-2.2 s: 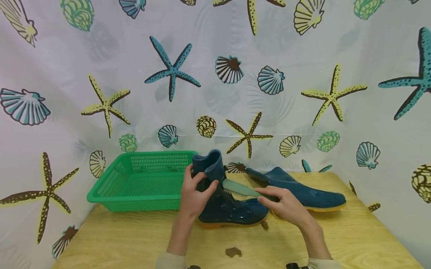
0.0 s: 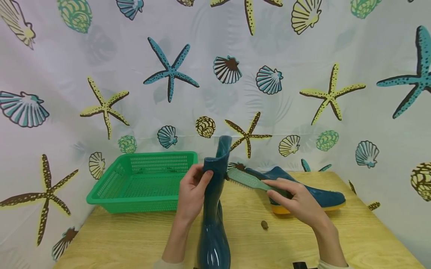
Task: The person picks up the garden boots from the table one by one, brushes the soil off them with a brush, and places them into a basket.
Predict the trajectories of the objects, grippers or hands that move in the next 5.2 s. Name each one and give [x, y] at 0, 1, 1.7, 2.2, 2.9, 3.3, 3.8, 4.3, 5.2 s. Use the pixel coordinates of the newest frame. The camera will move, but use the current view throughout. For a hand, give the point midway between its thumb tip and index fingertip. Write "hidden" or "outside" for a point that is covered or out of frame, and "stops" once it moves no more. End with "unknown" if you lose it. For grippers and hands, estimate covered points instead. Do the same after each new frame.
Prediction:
pale green scrub brush: [257, 183] [258, 187] [253, 183] [247, 185] [248, 188] [246, 185] [251, 189] [244, 190] [251, 190]
left hand: [214, 168] [206, 166] [209, 168] [212, 175] [210, 171] [211, 174] [210, 171] stops
right hand: [264, 185] [265, 187] [261, 185] [255, 186] [255, 188] [254, 187] [258, 188] [251, 190] [257, 190]

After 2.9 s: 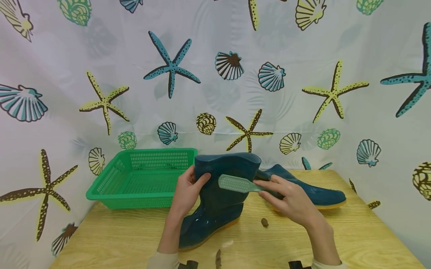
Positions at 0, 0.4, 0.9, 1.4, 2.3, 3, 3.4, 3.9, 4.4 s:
blue rubber garden boot: [217, 202] [217, 202] [218, 201] [217, 201] [217, 200] [219, 200] [218, 199] [218, 193] [220, 179]
pale green scrub brush: [249, 186] [247, 183] [253, 187] [245, 187] [252, 188] [264, 185] [261, 203] [266, 194] [270, 187]
left hand: [212, 169] [212, 172] [211, 169] [212, 170] [211, 167] [212, 190] [211, 194] [211, 189] [210, 178]
right hand: [257, 186] [256, 185] [259, 186] [253, 187] [259, 188] [269, 185] [266, 199] [271, 191] [276, 185]

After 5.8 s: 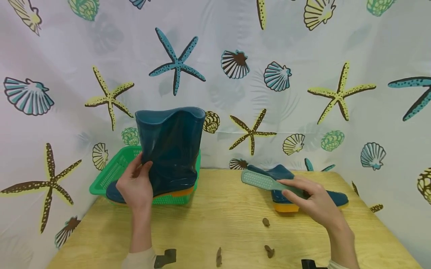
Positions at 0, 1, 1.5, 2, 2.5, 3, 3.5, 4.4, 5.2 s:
blue rubber garden boot: [167, 158] [169, 149] [169, 162] [172, 163] [169, 166] stops
blue rubber garden boot: [295, 190] [295, 190] [295, 190] [295, 190] [295, 190] [295, 190] [303, 187] [301, 184] [288, 180]
pale green scrub brush: [272, 184] [277, 182] [277, 182] [281, 179] [292, 173] [299, 170] stops
left hand: [152, 156] [159, 140] [159, 154] [167, 157] [206, 154] [244, 160] [262, 172] [265, 171] [257, 164]
right hand: [279, 184] [283, 182] [283, 182] [286, 180] [298, 175] [306, 175] stops

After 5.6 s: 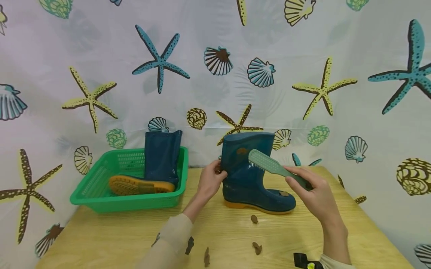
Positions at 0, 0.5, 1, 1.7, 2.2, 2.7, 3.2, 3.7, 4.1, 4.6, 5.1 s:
blue rubber garden boot: [248, 178] [232, 184] [225, 189] stops
pale green scrub brush: [278, 168] [267, 171] [254, 173] [244, 173] [240, 175] [239, 176] [245, 178] [244, 177] [247, 178] [246, 177] [251, 178]
left hand: [228, 166] [215, 175] [209, 186] [211, 185] [211, 184] stops
right hand: [284, 172] [273, 174] [260, 176] [252, 176] [248, 176] [245, 178] [250, 180] [250, 179] [253, 180] [252, 179] [257, 178]

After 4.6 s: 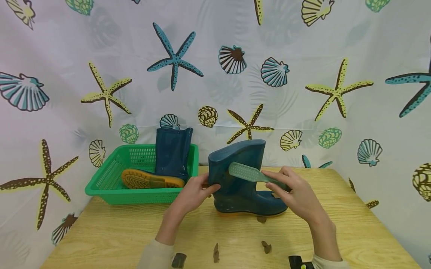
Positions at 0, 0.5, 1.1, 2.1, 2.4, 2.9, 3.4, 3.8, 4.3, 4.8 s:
blue rubber garden boot: [240, 183] [240, 183] [240, 183] [240, 183] [239, 183] [229, 183] [223, 184] stops
pale green scrub brush: [259, 176] [264, 176] [263, 179] [265, 179] [270, 179] [276, 179] [275, 183] [271, 190] [273, 193] [277, 191]
left hand: [222, 179] [222, 178] [222, 179] [222, 179] [220, 176] [211, 175] [204, 179] stops
right hand: [265, 178] [269, 177] [267, 180] [268, 180] [273, 179] [278, 179] [277, 183] [273, 189] [275, 193] [279, 191]

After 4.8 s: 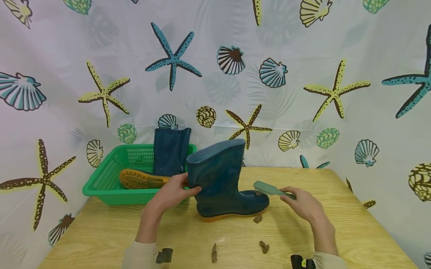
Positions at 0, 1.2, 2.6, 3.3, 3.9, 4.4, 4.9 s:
pale green scrub brush: [275, 191] [268, 193] [278, 192] [286, 187] [273, 171] [274, 166] [276, 171]
right hand: [277, 191] [271, 191] [280, 191] [287, 187] [276, 173] stops

